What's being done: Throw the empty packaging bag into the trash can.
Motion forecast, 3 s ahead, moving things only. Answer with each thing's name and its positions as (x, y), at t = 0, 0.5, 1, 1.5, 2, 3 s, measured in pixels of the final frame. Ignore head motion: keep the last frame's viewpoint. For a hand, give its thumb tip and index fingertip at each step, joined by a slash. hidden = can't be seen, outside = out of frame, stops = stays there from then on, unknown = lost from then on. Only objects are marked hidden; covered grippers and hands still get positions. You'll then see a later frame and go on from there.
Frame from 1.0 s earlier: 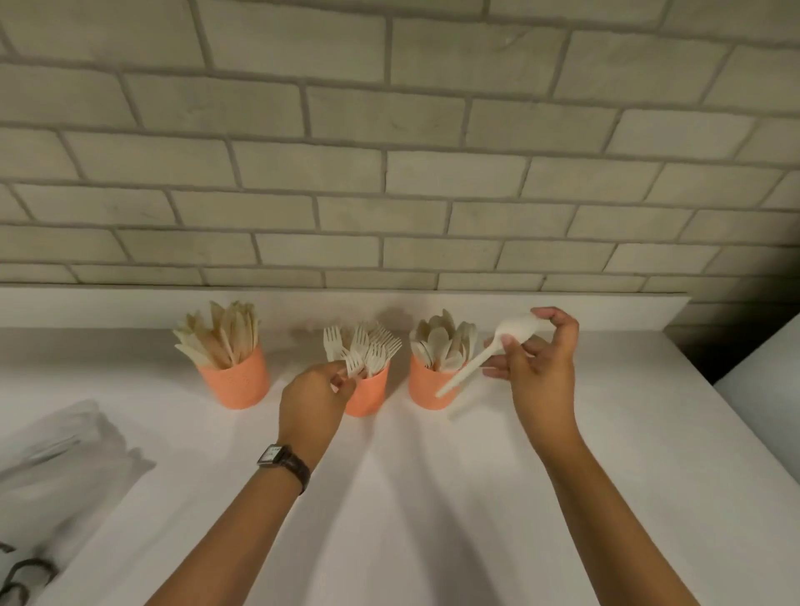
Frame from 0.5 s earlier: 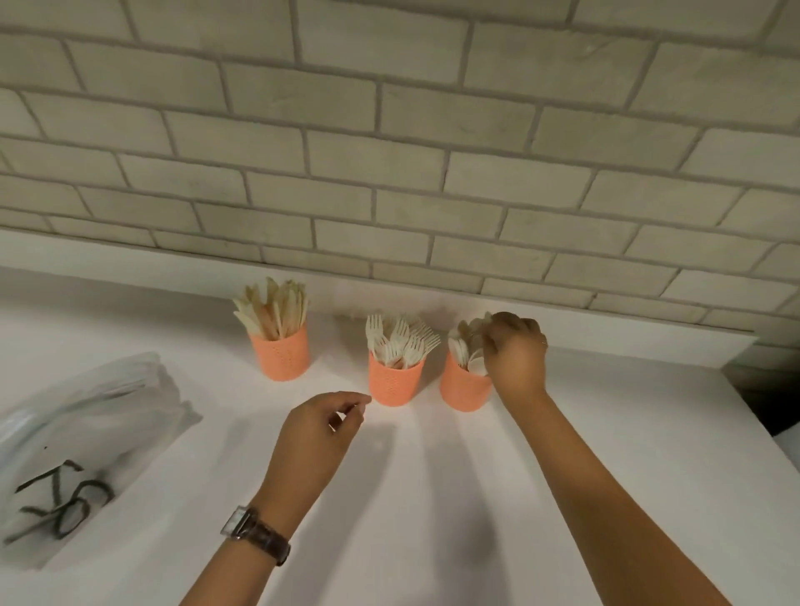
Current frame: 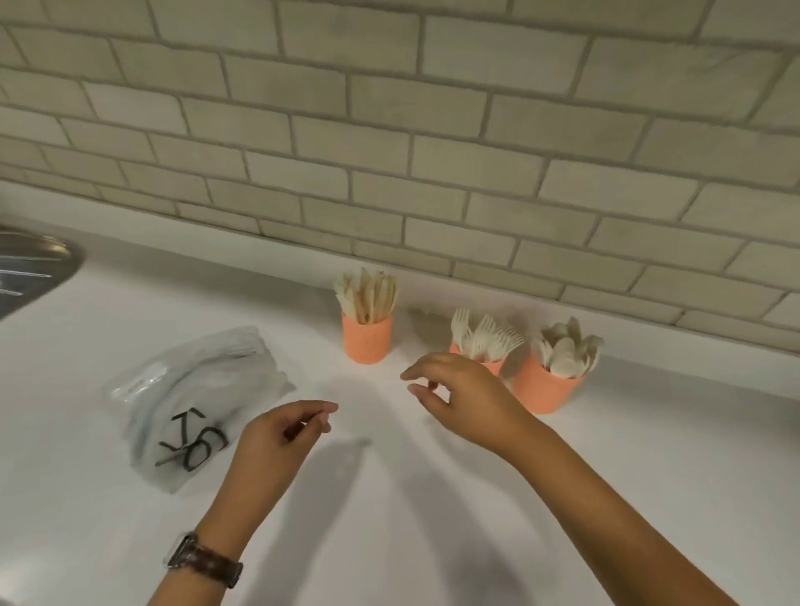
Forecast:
clear plastic packaging bag with black markings: (198, 402) (203, 410) (262, 429) outside outside outside
left hand: (322, 416)/(340, 408) (28, 455)/(43, 443) (38, 526)/(39, 516) outside outside outside
right hand: (411, 387)/(402, 379) (89, 390)/(159, 319) (197, 418)/(188, 389) outside outside outside

